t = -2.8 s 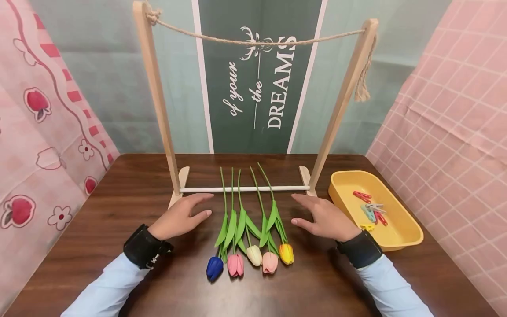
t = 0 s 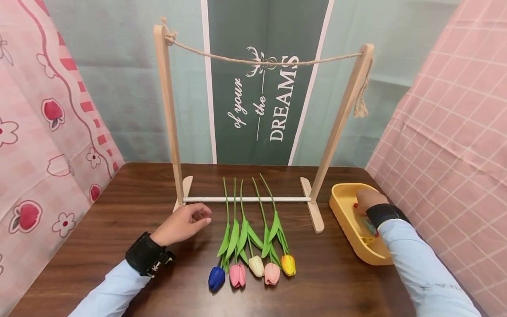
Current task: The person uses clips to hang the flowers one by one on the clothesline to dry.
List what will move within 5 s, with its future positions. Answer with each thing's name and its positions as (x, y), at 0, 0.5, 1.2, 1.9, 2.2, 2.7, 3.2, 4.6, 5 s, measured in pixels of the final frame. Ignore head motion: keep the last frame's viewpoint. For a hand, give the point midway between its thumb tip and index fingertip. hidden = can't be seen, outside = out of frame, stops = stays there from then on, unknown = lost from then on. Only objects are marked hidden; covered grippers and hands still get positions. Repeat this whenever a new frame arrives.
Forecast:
red clothespin: (356, 206) (357, 207) (365, 196) (350, 191) (332, 191) (301, 193) (289, 195) stops
left hand: (214, 220) (214, 220) (213, 220) (213, 220) (213, 221) (213, 220) (214, 222) (233, 221) (234, 222)
right hand: (367, 208) (368, 208) (378, 205) (361, 199) (343, 198) (310, 197) (296, 200) stops

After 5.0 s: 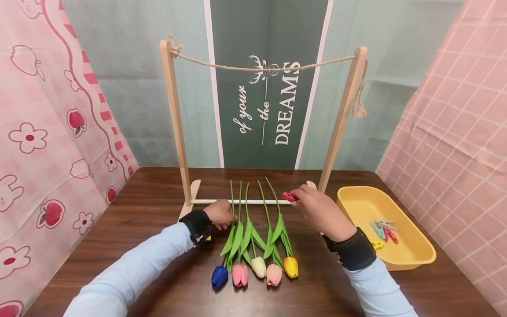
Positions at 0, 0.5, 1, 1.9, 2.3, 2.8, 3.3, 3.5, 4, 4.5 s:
red clothespin: (290, 196) (289, 198) (289, 199) (289, 197) (287, 198) (287, 195) (280, 178) (280, 167) (263, 124) (241, 77)
blue tulip: (231, 235) (226, 236) (222, 227) (221, 193) (219, 170) (214, 151) (211, 139) (211, 137) (209, 135) (209, 131)
left hand: (238, 222) (234, 224) (228, 213) (229, 187) (228, 169) (222, 150) (220, 139) (219, 137) (217, 134) (217, 131)
right hand: (298, 203) (297, 204) (296, 205) (297, 204) (295, 204) (295, 201) (290, 181) (290, 170) (275, 124) (255, 77)

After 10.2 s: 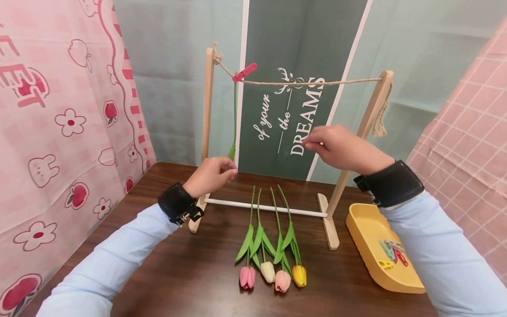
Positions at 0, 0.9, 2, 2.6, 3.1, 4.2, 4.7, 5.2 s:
left hand: (240, 174) (243, 200) (243, 218) stops
right hand: (311, 147) (325, 199) (341, 229) (356, 229) (383, 227) unknown

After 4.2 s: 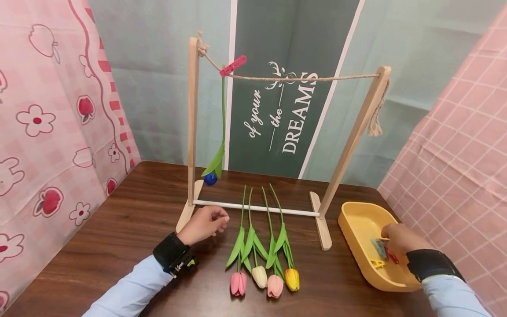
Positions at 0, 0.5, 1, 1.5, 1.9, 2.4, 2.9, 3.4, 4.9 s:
gray clothespin: (384, 240) (383, 240) (383, 241) (384, 239) (384, 233) (383, 223) (365, 214) (351, 210) (327, 216)
left hand: (232, 222) (232, 222) (231, 222) (231, 222) (232, 223) (232, 223) (232, 224) (232, 224) (243, 226)

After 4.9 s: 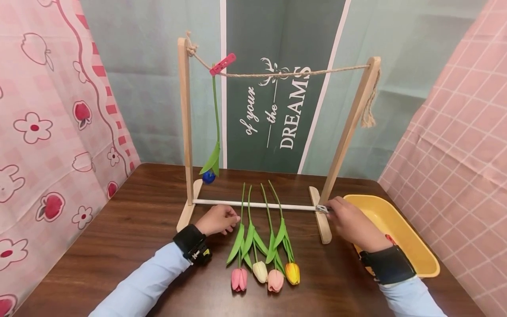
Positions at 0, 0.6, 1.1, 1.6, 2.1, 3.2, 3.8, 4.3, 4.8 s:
gray clothespin: (322, 210) (317, 212) (315, 215) (314, 216) (312, 214) (309, 194) (303, 168) (295, 146) (284, 109)
deep pink tulip: (242, 236) (242, 236) (241, 236) (241, 236) (238, 233) (236, 209) (237, 185) (236, 167) (234, 157)
left hand: (242, 222) (246, 224) (246, 226) (246, 226) (243, 223) (244, 199) (243, 181) (242, 166) (241, 156)
right hand: (333, 214) (327, 217) (324, 220) (323, 220) (321, 220) (321, 197) (315, 170) (308, 145) (300, 108)

